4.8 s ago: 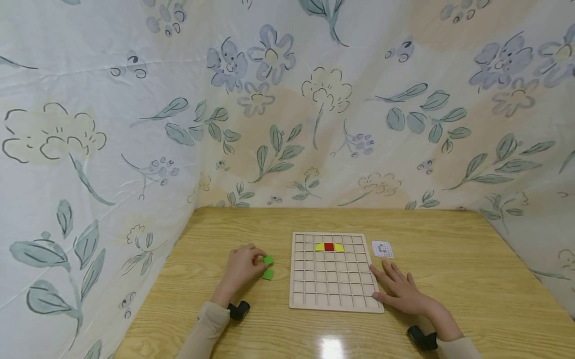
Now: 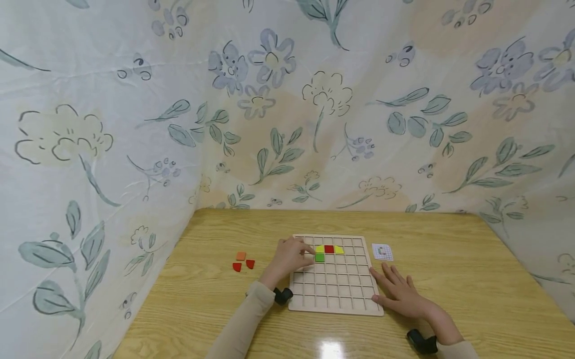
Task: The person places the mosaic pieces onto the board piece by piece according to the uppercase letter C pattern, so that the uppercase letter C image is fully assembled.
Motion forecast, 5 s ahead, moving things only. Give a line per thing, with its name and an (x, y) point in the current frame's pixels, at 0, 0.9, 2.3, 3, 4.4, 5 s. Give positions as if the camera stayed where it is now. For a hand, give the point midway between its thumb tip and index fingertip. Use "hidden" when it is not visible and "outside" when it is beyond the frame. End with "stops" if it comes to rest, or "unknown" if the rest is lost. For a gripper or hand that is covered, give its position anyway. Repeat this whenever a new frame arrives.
green square tile: hidden hidden (266, 277) (268, 275) (292, 267) (301, 268)
left hand: (317, 259) (299, 267) (265, 278) (267, 277) (292, 269) (301, 270)

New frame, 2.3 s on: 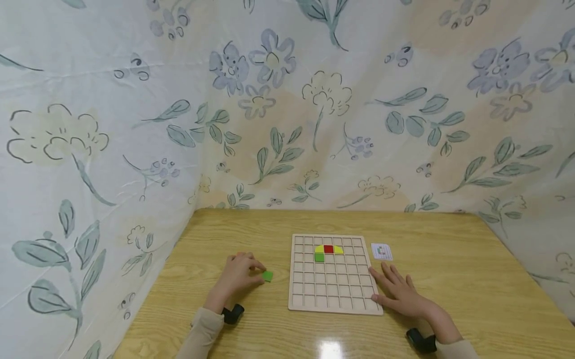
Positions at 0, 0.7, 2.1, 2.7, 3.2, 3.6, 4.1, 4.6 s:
green square tile: (268, 276) (270, 274) (293, 266) (302, 266) (309, 264) (316, 265) stops
left hand: (267, 277) (269, 276) (293, 268) (302, 268) (310, 266) (317, 266) stops

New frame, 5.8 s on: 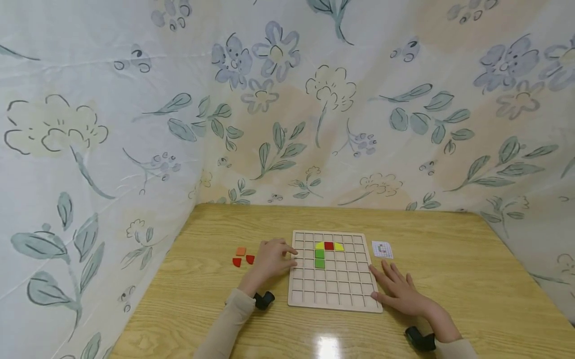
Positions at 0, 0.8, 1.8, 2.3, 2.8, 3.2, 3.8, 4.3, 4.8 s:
red quarter-circle tile: (237, 261) (237, 261) (237, 261) (237, 262) (239, 262) (244, 262) (258, 261) (269, 263) (281, 267)
left hand: (300, 260) (272, 265) (242, 265) (242, 264) (244, 266) (251, 266) (265, 266) (275, 267) (287, 271)

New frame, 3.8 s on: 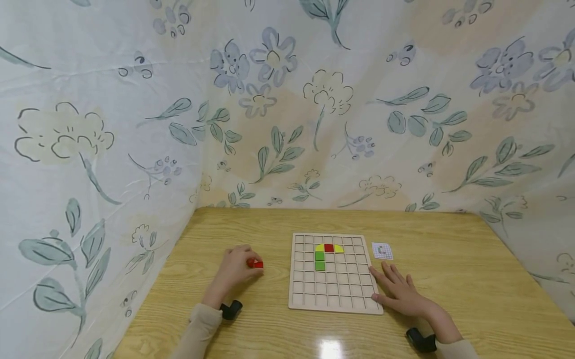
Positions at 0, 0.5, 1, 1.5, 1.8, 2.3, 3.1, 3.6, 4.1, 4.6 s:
red quarter-circle tile: (258, 264) (268, 266) (280, 270) (291, 271) (298, 273) (310, 273) (321, 275) stops
left hand: (264, 269) (274, 270) (286, 274) (297, 276) (304, 278) (317, 278) (327, 279) (320, 277) (320, 277) (314, 272)

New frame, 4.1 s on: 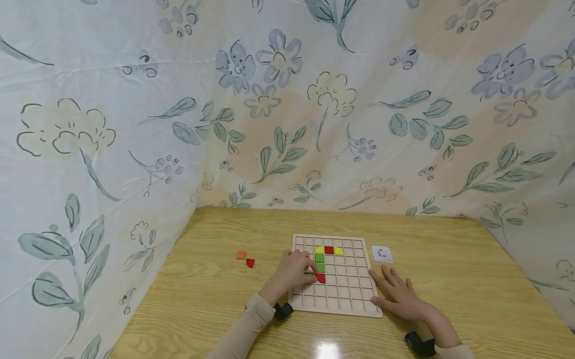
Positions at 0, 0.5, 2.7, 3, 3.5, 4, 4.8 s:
orange square tile: (241, 254) (241, 254) (241, 254) (241, 254) (243, 253) (243, 254) (258, 252)
left hand: (319, 279) (313, 273) (245, 256) (242, 254) (241, 253) (243, 255) (258, 254)

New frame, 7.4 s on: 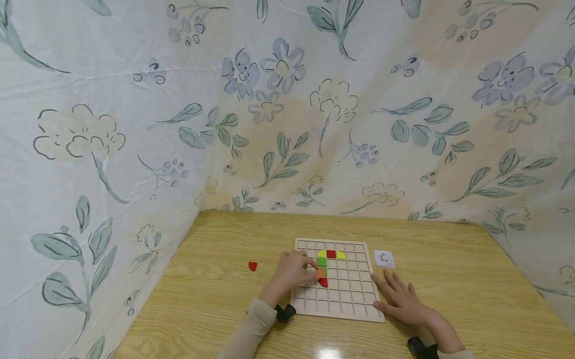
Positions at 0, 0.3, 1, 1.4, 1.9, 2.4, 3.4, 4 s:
orange square tile: (320, 273) (328, 277) (333, 283) stops
left hand: (321, 275) (329, 280) (334, 284) (336, 285) (328, 280) (312, 271) (277, 267) (262, 266)

